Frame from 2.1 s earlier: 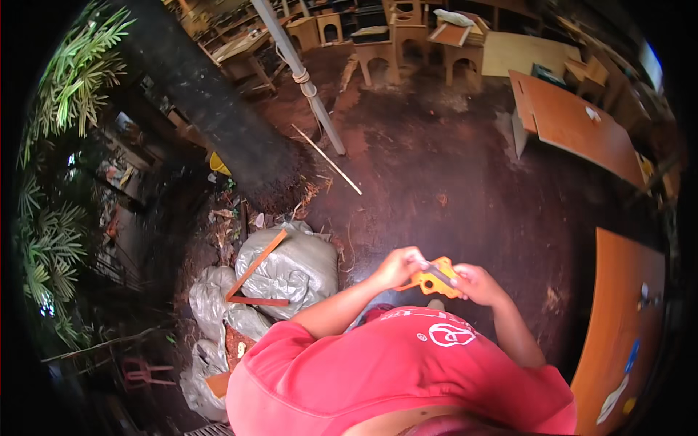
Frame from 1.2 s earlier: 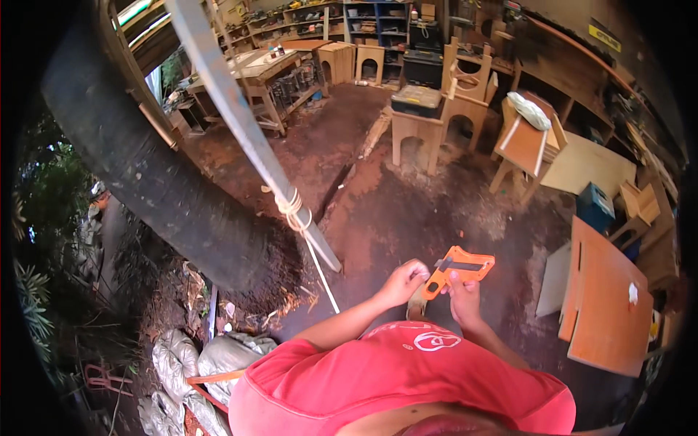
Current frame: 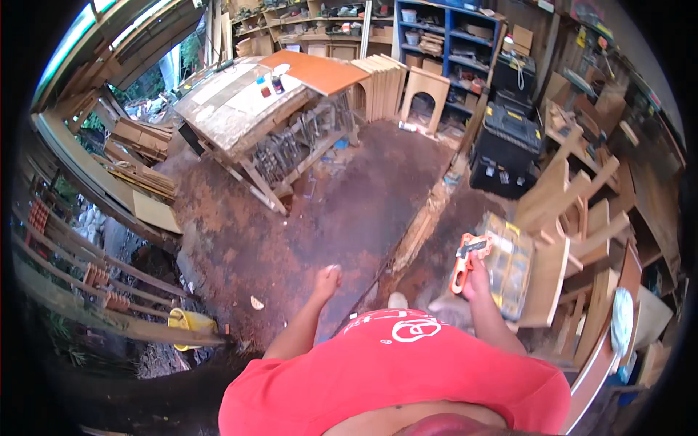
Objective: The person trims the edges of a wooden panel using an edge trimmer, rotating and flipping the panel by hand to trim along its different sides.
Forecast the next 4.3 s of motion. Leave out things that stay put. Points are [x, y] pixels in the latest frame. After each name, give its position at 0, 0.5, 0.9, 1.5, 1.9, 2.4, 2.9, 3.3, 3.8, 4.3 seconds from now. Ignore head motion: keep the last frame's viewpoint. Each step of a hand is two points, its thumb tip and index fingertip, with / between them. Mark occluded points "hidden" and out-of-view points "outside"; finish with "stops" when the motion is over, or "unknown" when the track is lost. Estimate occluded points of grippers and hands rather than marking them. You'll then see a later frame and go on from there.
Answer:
orange edge trimmer: [469, 256] [417, 135] [439, 100] [404, 59] [374, 52] [320, 45] [283, 57] [285, 59] [293, 56] [273, 61]
long reddish-brown wooden panel: [316, 71] [316, 71] [316, 71] [316, 71] [316, 71] [316, 71] [316, 71] [296, 94] [301, 87] [306, 86]
left hand: [337, 262]/[339, 273] [313, 158]/[315, 162] [336, 71]/[335, 70] [314, 73]/[311, 71] [303, 60]/[301, 59] [303, 59]/[300, 58] [273, 61]/[269, 61] [261, 70]/[256, 74] [269, 64]/[266, 67] [273, 63]/[271, 65]
right hand: [474, 249]/[470, 244] [416, 137]/[416, 136] [438, 98]/[437, 99] [401, 59]/[402, 60] [372, 52]/[372, 53] [318, 44]/[318, 46] [282, 56]/[281, 59] [284, 57]/[283, 61] [292, 55]/[291, 59] [272, 61]/[271, 63]

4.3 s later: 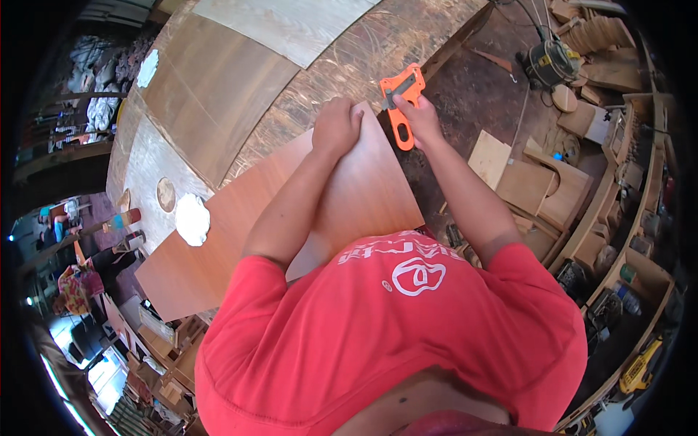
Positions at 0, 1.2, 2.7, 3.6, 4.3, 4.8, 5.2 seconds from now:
orange edge trimmer: [401, 98] [401, 104] [406, 112] [419, 145] [408, 125] [400, 108] [396, 101]
long reddish-brown wooden panel: [284, 218] [292, 223] [299, 228] [301, 229] [296, 227] [298, 223] [291, 217]
left hand: [360, 109]/[352, 105] [377, 124]/[372, 119] [368, 123]/[372, 119] [366, 123]/[370, 118] [363, 121]/[366, 114] stops
right hand: [395, 95]/[398, 91] [389, 107]/[398, 100] [394, 116]/[405, 112] [408, 152]/[417, 142] [397, 132]/[406, 124] [390, 111]/[399, 104] [385, 108]/[394, 100]

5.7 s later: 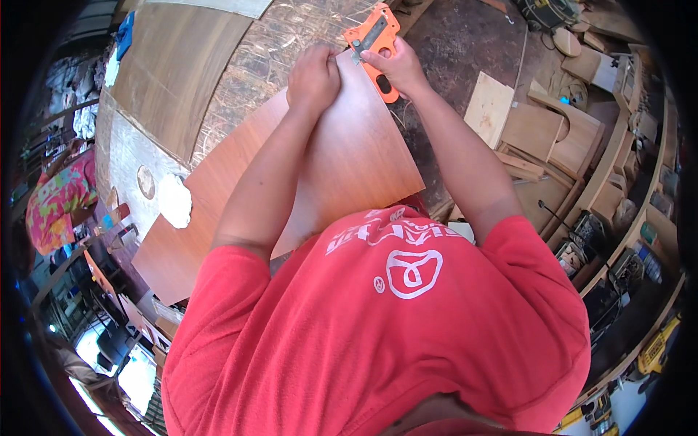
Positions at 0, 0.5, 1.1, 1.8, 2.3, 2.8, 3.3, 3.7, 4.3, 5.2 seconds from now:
orange edge trimmer: [373, 43] [391, 72] [404, 97] [418, 126] [427, 144] [440, 175] [424, 114] [416, 124] [430, 149] [434, 161]
long reddish-brown wooden panel: [277, 180] [278, 178] [272, 176] [271, 171] [267, 168] [263, 164] [266, 160] [264, 162] stops
left hand: [331, 54]/[334, 51] [330, 54]/[334, 51] [333, 49]/[331, 48] [358, 55]/[326, 55] [354, 54]/[325, 52] [353, 53]/[323, 50] [340, 47]/[325, 51] stops
right hand: [360, 52]/[373, 45] [379, 82]/[389, 72] [394, 109]/[406, 97] [409, 139]/[419, 124] [416, 158]/[428, 141] [432, 188]/[441, 170] [416, 129]/[424, 113] [406, 136]/[416, 121] [419, 164]/[428, 146] [424, 176]/[433, 157]

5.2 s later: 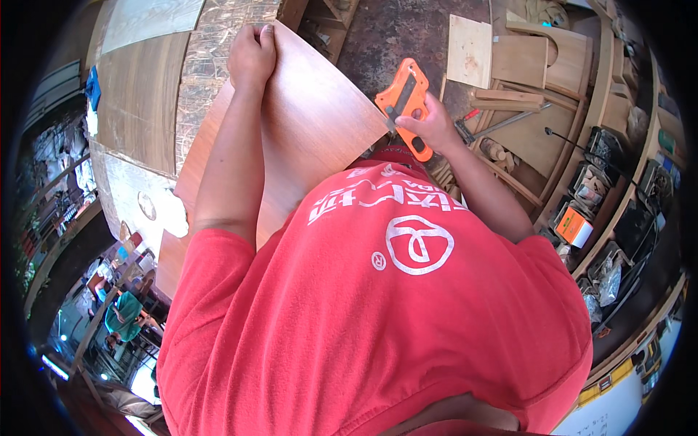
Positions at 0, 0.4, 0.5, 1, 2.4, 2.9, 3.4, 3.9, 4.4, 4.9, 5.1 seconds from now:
orange edge trimmer: [405, 101] [444, 115] [445, 107] [441, 67] [353, 38] [374, 32] [361, 34] [370, 23] outside outside outside
long reddish-brown wooden panel: [256, 161] [253, 156] [251, 157] [250, 159] [250, 159] [250, 159] [254, 166] [255, 166] [256, 166] [231, 150] [225, 142]
crumpled white cloth: [174, 215] [174, 215] [174, 215] [174, 215] [168, 218] [143, 132] [141, 125] stops
left hand: [269, 25]/[260, 33] [275, 24]/[259, 19] [289, 31]/[274, 13] [419, 89]/[409, 83] [201, 180]/[199, 189] [154, 154]/[138, 162] [270, 248]/[234, 240] [240, 252]/[225, 238] [202, 292]/[191, 278] [175, 288]/[163, 276] [168, 273]/[156, 276]
right hand: [397, 119]/[403, 98] [434, 120]/[441, 107] [437, 113]/[444, 101] [429, 78]/[439, 61] [344, 33]/[333, 39] [366, 30]/[354, 32] [351, 28]/[343, 33] [361, 21]/[351, 20] outside outside outside

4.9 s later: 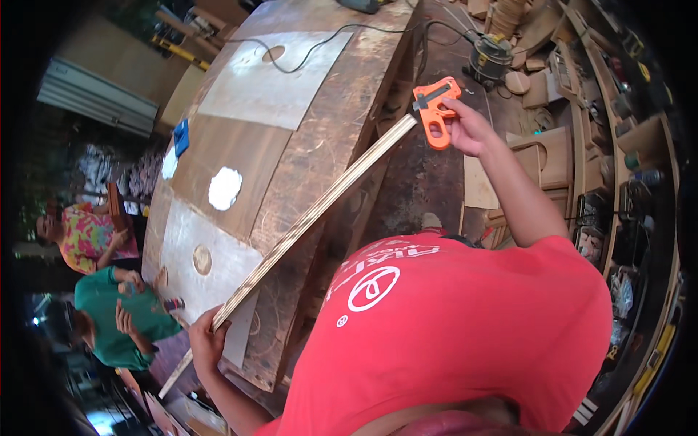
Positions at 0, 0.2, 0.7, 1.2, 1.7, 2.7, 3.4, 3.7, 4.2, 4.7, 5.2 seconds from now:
orange edge trimmer: [436, 106] [441, 106] [405, 107] [405, 108] [422, 120] [427, 138] [428, 150] [421, 150] [389, 124] [384, 126] [372, 130]
long reddish-brown wooden panel: [286, 249] [282, 240] [277, 235] [284, 233] [290, 253] [311, 252] [314, 252] [315, 256] [307, 265] [321, 274] [317, 277]
left hand: [227, 322]/[220, 306] [223, 308]/[209, 306] [210, 287]/[190, 290] [207, 277]/[190, 283] [217, 252]/[206, 260] [245, 236]/[239, 244] [255, 235]/[243, 231] [291, 208]/[279, 202] [306, 176]/[301, 180] [338, 156]/[334, 159] [339, 157]/[332, 155]
right hand: [445, 98]/[433, 101] [443, 105]/[433, 104] [388, 115]/[383, 112] [395, 119]/[387, 116] [405, 135]/[404, 132] [422, 147]/[418, 152] [423, 156]/[418, 159] [423, 154]/[422, 161] [396, 122]/[391, 122] [379, 123]/[378, 119] [368, 132]/[370, 129]

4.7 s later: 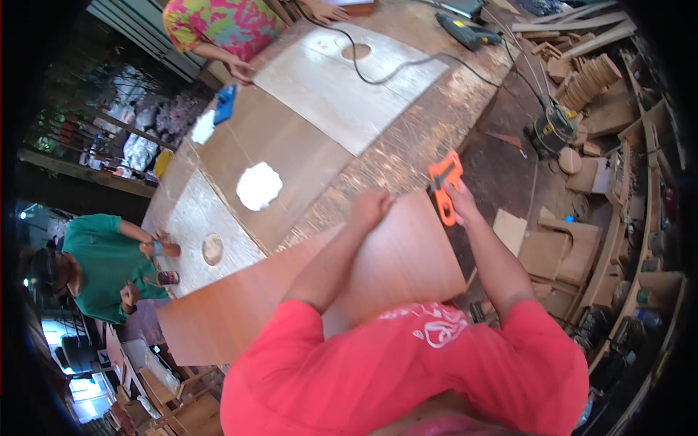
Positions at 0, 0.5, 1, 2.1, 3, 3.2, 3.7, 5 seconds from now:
orange edge trimmer: [445, 181] [433, 180] [433, 178] [435, 178] [439, 185] [442, 192] [447, 204] [432, 175]
long reddish-brown wooden panel: [322, 286] [336, 284] [340, 286] [343, 285] stops
right hand: [442, 177]/[441, 170] [428, 182]/[430, 178] [428, 180]/[431, 177] [428, 183]/[433, 180] [432, 191]/[440, 190] [434, 197]/[442, 195] [440, 211]/[446, 207] [427, 179]/[430, 176]

